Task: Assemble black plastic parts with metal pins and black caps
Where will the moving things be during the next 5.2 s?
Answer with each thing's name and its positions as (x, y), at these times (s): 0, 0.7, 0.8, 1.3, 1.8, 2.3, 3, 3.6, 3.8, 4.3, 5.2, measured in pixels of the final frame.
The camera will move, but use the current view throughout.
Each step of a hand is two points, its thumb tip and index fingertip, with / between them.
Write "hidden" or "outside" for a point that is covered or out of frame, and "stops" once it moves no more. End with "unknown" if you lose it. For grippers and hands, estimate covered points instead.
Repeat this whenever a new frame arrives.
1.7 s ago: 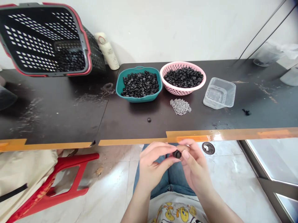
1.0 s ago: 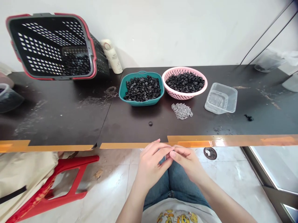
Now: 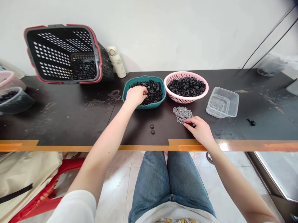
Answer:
small black plastic part: hidden hidden (143, 89) (154, 103) (171, 127) (175, 143) (175, 143) (176, 142) (178, 142) (181, 141) (179, 144)
metal pin: hidden hidden hidden hidden (187, 134) (180, 145) (178, 144) hidden hidden hidden (182, 145)
left hand: (146, 97)/(147, 95) (146, 94)/(146, 90) (145, 93)/(146, 88) (145, 91)/(145, 95) (174, 130)/(172, 124) (179, 148)/(175, 141) (177, 144)/(176, 145) (175, 139)/(177, 147) (177, 139)/(179, 148) (180, 140)/(180, 140) (183, 148)/(178, 143)
right hand: (186, 124)/(184, 123) (184, 124)/(182, 125) (185, 123)/(183, 124) (190, 127)/(188, 128) (188, 136)/(194, 134) (185, 148)/(190, 150) (183, 145)/(183, 149) (181, 144)/(180, 147) (182, 144)/(181, 147) (187, 144)/(185, 144) (184, 147)/(183, 150)

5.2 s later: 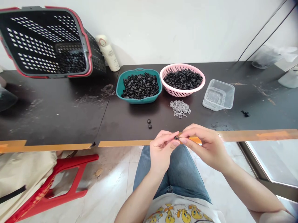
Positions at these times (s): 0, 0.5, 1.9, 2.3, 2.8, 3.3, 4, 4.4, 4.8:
small black plastic part: (176, 137) (169, 132) (173, 154) (175, 152) (180, 157) (182, 160) (181, 154) (184, 161) (182, 158)
metal pin: (179, 138) (171, 132) (175, 152) hidden hidden hidden hidden hidden hidden
round black cap: hidden hidden (179, 150) (179, 150) (182, 152) (182, 154) (182, 151) (181, 157) (183, 158)
left hand: (181, 141)/(176, 136) (169, 133)/(168, 130) (175, 159)/(173, 153) (177, 157)/(176, 152) (183, 160)/(179, 156) (192, 164)/(179, 164) (185, 157)/(179, 153) (189, 167)/(178, 155) (193, 170)/(186, 164)
right hand: (181, 139)/(181, 142) (178, 78)/(179, 80) (181, 154)/(186, 143) (181, 154)/(190, 148) (186, 158)/(196, 154) (187, 158)/(195, 157) (187, 153)/(194, 154) (190, 162)/(193, 156) (187, 161)/(190, 158)

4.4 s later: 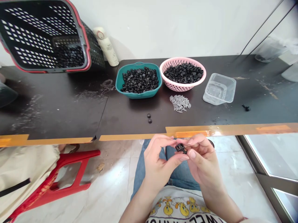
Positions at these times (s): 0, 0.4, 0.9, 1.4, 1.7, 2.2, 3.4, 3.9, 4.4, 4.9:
small black plastic part: (183, 151) (180, 149) (179, 151) (179, 154) (178, 154) (178, 157) (179, 161) hidden hidden hidden
round black cap: (179, 147) (181, 148) (179, 151) (178, 154) (179, 154) (178, 156) (179, 162) (175, 141) (163, 132) (154, 124)
left hand: (187, 156)/(176, 146) (190, 159)/(184, 155) (185, 159)/(186, 153) (184, 163)/(186, 157) (185, 163)/(185, 160) (183, 163)/(184, 160) (185, 170)/(189, 162) (171, 140)/(174, 153) (146, 83)/(147, 84) (148, 83)/(147, 80)
right hand: (188, 151)/(191, 145) (185, 151)/(189, 147) (184, 153)/(180, 145) (182, 156)/(180, 147) (183, 158)/(181, 147) (181, 163)/(180, 150) (183, 165)/(184, 160) (174, 143)/(170, 136) (156, 121)/(154, 120) (175, 102)/(173, 101)

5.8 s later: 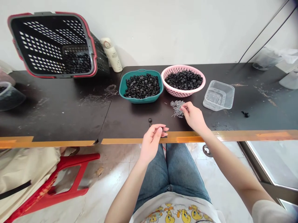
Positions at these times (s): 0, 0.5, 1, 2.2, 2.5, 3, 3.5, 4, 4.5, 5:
small black plastic part: hidden (165, 132) (169, 137) (179, 147) (178, 148) (174, 142) (168, 140) (167, 140) (173, 146) (173, 147)
metal pin: hidden hidden (183, 116) (181, 148) (180, 149) (175, 142) (170, 141) (168, 139) (174, 145) hidden
round black cap: hidden hidden hidden hidden hidden hidden hidden (180, 91) (176, 141) (175, 144)
left hand: (162, 127)/(165, 127) (167, 132)/(166, 130) (171, 137)/(170, 136) (180, 151)/(178, 146) (180, 150)/(177, 147) (173, 143)/(172, 141) (167, 140)/(168, 137) (166, 142)/(165, 138) (174, 150)/(173, 146) (175, 150)/(173, 146)
right hand: (183, 109)/(182, 110) (187, 111)/(186, 112) (186, 116)/(185, 118) (185, 152)/(187, 152) (185, 152)/(184, 151) (189, 124)/(189, 124) (181, 88)/(181, 89) (180, 93)/(179, 89) (180, 142)/(178, 138) (177, 148)/(180, 142)

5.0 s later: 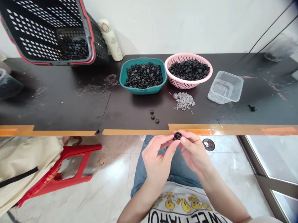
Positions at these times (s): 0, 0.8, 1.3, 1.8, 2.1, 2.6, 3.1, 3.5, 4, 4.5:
small black plastic part: (176, 138) (177, 144) (182, 146) (183, 146) (182, 146) (181, 144) (181, 151) (183, 148) (182, 144) (182, 142)
round black cap: (178, 135) (178, 141) (182, 142) (183, 143) (182, 145) (181, 142) (181, 150) (183, 146) (183, 142) (183, 139)
left hand: (177, 141)/(176, 137) (183, 148)/(171, 148) (185, 149)/(180, 149) (183, 149)/(184, 150) (182, 150)/(183, 154) (179, 147)/(178, 148) (187, 157)/(193, 140) (185, 153)/(182, 150) (182, 147)/(182, 148) (180, 145)/(181, 143)
right hand: (180, 139)/(183, 133) (181, 144)/(181, 138) (186, 146)/(187, 141) (186, 146)/(188, 141) (186, 144)/(185, 142) (185, 141)/(183, 140) (187, 149)/(187, 148) (189, 145)/(187, 144) (187, 141)/(185, 141) (187, 140)/(186, 139)

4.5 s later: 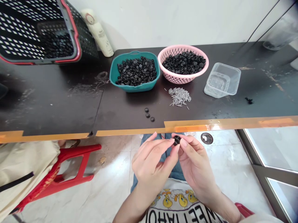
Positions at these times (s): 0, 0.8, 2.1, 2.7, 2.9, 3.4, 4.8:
small black plastic part: (176, 142) (176, 146) (176, 155) (179, 160) (178, 162) (178, 157) hidden
round black cap: (177, 139) (179, 142) (176, 153) (179, 159) (178, 160) (178, 155) hidden
left hand: (174, 145)/(175, 143) (173, 148)/(175, 147) (184, 160)/(183, 144) (183, 163)/(186, 151) (182, 164)/(186, 155) (180, 159)/(171, 148) (145, 118)/(142, 124)
right hand: (181, 140)/(180, 139) (183, 143)/(184, 142) (182, 153)/(182, 152) (183, 171)/(184, 157) (182, 170)/(183, 160) (182, 155)/(182, 153) (178, 105)/(176, 107)

